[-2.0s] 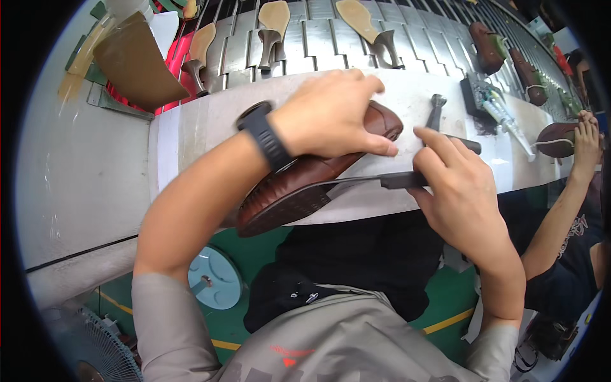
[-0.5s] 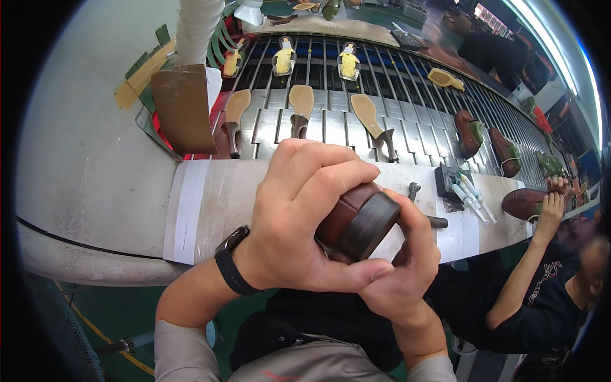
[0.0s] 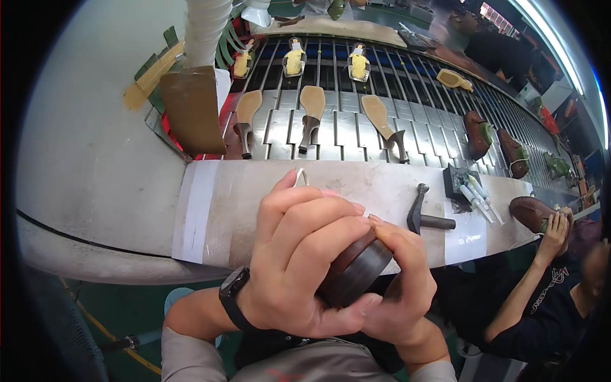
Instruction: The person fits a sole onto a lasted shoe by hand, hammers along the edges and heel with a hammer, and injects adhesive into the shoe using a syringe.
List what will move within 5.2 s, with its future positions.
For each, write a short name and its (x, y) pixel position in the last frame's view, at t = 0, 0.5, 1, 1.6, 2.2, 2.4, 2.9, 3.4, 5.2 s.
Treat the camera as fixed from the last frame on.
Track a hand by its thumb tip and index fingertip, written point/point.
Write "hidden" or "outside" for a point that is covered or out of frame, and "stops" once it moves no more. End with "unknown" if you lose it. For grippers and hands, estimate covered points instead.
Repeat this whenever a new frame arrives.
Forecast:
brown leather loafer with dark sole on a green last: (351, 265) (327, 260) (338, 235) (335, 235) (329, 239) (328, 240) (328, 241) (328, 240) (278, 233)
left hand: (381, 300)/(361, 217) (343, 310)/(328, 261) (363, 115)/(359, 139) (340, 151)/(338, 176) (345, 165)/(339, 172) (347, 168)/(342, 170) (346, 170)/(338, 168) (346, 169)/(337, 168) (286, 292)/(261, 234)
right hand: (333, 280)/(380, 226) (314, 296)/(349, 251) (334, 192)/(364, 173) (340, 187)/(354, 192) (334, 200)/(347, 189) (331, 207)/(342, 191) (342, 229)/(358, 227) (334, 234)/(361, 228) (284, 279)/(309, 241)

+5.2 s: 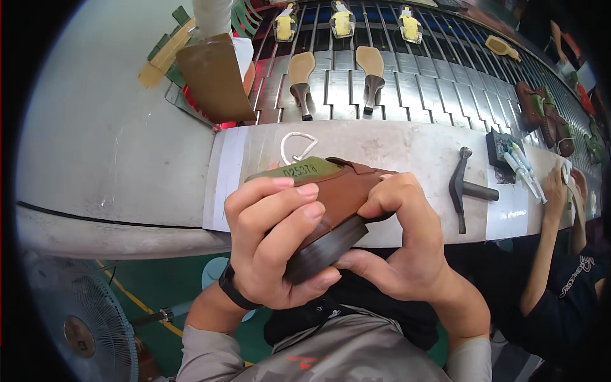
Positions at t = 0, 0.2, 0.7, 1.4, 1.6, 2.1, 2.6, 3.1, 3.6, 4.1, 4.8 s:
brown leather loafer with dark sole on a green last: (336, 202) (331, 209) (344, 201) (337, 202) (335, 200) (339, 196) (334, 193) (331, 193) (338, 192) (341, 190) (345, 186)
left hand: (343, 271)/(319, 205) (332, 276)/(305, 223) (340, 246)/(316, 198) (336, 243)/(325, 208) (336, 241)/(326, 208) (324, 227)/(313, 198) (322, 229)/(311, 199) (320, 228)/(309, 199) (325, 218)/(324, 174) (329, 211)/(341, 150) (333, 213)/(344, 153)
right hand: (339, 254)/(371, 211) (334, 262)/(359, 221) (346, 240)/(345, 223) (344, 227)/(345, 219) (343, 226)/(342, 216) (366, 219)/(353, 166) (342, 214)/(347, 171) (337, 218)/(343, 172) (362, 206)/(362, 186) (359, 206)/(361, 195) (354, 199)/(361, 182)

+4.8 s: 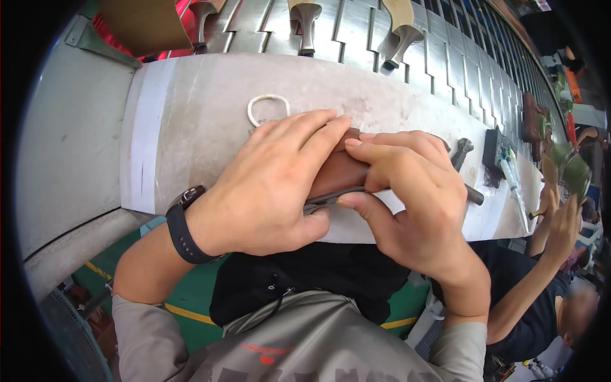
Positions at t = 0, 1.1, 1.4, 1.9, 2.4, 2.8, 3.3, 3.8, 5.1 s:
brown leather loafer with dark sole on a green last: (339, 170) (373, 146) (373, 153) (365, 156) (376, 144) (365, 161) (359, 160) (357, 165) (325, 302)
left hand: (310, 198)/(344, 115) (345, 197)/(355, 107) (342, 191)/(349, 103) (343, 191)/(355, 102) (345, 198)/(360, 101) (357, 196)/(360, 101) (359, 268)/(342, 105) (366, 210)/(339, 101) (330, 275)/(325, 184)
right hand: (353, 194)/(375, 179) (417, 37)/(397, 75) (437, 60)/(394, 71) (384, 54)/(379, 79) (439, 91)/(385, 82) (372, 95)/(374, 86) (421, 174)/(365, 103) (391, 138)/(383, 81) (318, 260)/(327, 245)

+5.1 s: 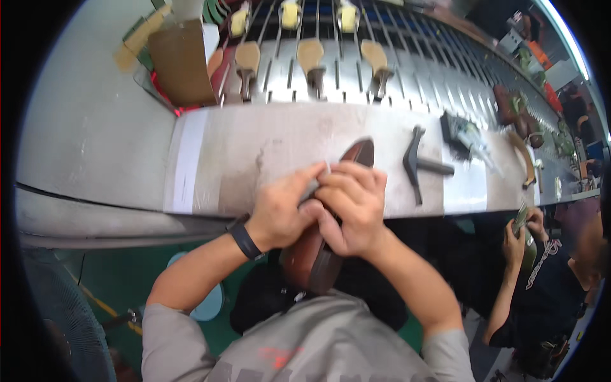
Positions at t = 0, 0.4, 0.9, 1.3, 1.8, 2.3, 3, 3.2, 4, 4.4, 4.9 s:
brown leather loafer with dark sole on a green last: (323, 224) (310, 210) (391, 192) (413, 189) (397, 244) (483, 83) (458, 86) stops
tan sole with metallic high heel: (377, 67) (377, 67) (377, 67) (377, 67) (377, 67) (377, 67) (377, 67) (381, 74) (345, 99) (356, 96) (359, 115)
green last with metallic sandal upper: (347, 15) (347, 15) (347, 15) (347, 15) (347, 15) (347, 15) (347, 15) (347, 15) (339, 9) (311, 22) (254, 140)
left hand: (325, 210)/(316, 160) (303, 231)/(291, 185) (359, 239)/(363, 151) (393, 227)/(391, 172) (394, 261)/(426, 215) (306, 211)/(307, 188) (307, 216)/(305, 201) (294, 192)/(296, 176) (343, 21)/(320, 4) (287, 53)/(279, 23) (226, 185)/(209, 153)
right hand: (317, 207)/(321, 193) (319, 154)/(324, 157) (553, 156)/(346, 87) (436, 191)/(381, 106) (405, 280)/(427, 227) (513, 99)/(498, 90) (404, 62)/(414, 62) (375, 90)/(384, 87) (341, 115)/(345, 104) (342, 115)/(350, 106) (348, 124)/(345, 129)

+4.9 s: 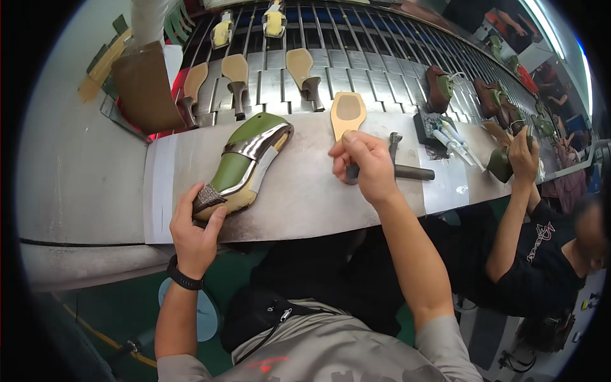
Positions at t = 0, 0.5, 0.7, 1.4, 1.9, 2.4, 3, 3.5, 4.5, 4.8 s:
tan sole with metallic high heel: (347, 129) (346, 128) (343, 129) (355, 242) (307, 233) (284, 234) (275, 234) (275, 244) (330, 167) (304, 179)
green last with metallic sandal upper: (245, 162) (242, 166) (236, 167) (236, 148) (248, 169) (238, 180) (225, 178) (226, 179) (276, 158) (241, 137)
left hand: (220, 210)/(200, 179) (219, 215)/(196, 193) (211, 214)/(193, 189) (214, 75)/(247, 67) (214, 146)/(307, 123) (273, 288)/(307, 143) (250, 263)/(299, 144) (222, 197)/(298, 150) (271, 89)/(315, 60) (248, 147)/(283, 78)
right hand: (340, 141)/(336, 145) (338, 131)/(341, 149) (340, 139)/(345, 145) (352, 248)/(334, 250) (303, 255)/(282, 251) (286, 255)/(272, 258) (279, 257)/(262, 250) (279, 265)/(259, 240) (333, 161)/(302, 160) (311, 174)/(288, 173)

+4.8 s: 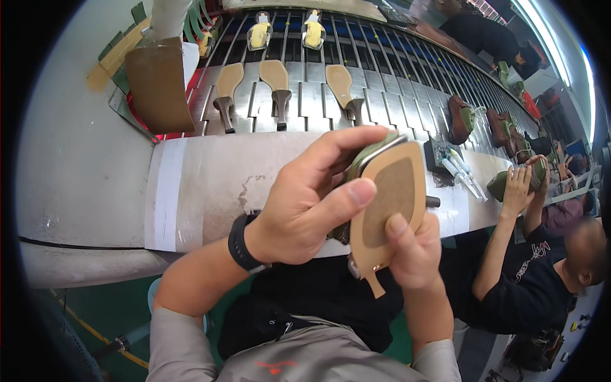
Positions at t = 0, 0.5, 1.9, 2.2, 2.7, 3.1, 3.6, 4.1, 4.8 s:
tan sole with metallic high heel: (385, 212) (294, 264) (312, 167) (272, 166) (278, 159) (350, 212) (326, 218) (324, 212) (313, 206)
green last with metallic sandal upper: (361, 181) (292, 222) (292, 163) (288, 157) (296, 151) (329, 202) (310, 217) (305, 212) (297, 207)
left hand: (377, 195)/(385, 130) (268, 232)/(291, 188) (322, 72)/(343, 62) (272, 79)/(301, 61) (263, 76)/(294, 57) (377, 128)/(395, 124) (293, 127)/(319, 151) (283, 128)/(328, 166) (281, 131)/(326, 163)
right hand: (392, 209)/(366, 203) (298, 278)/(316, 284) (323, 181)/(303, 202) (283, 200)/(288, 222) (290, 186)/(290, 212) (382, 166)/(374, 144) (355, 257)/(361, 232) (334, 213)/(331, 199) (323, 201)/(324, 184)

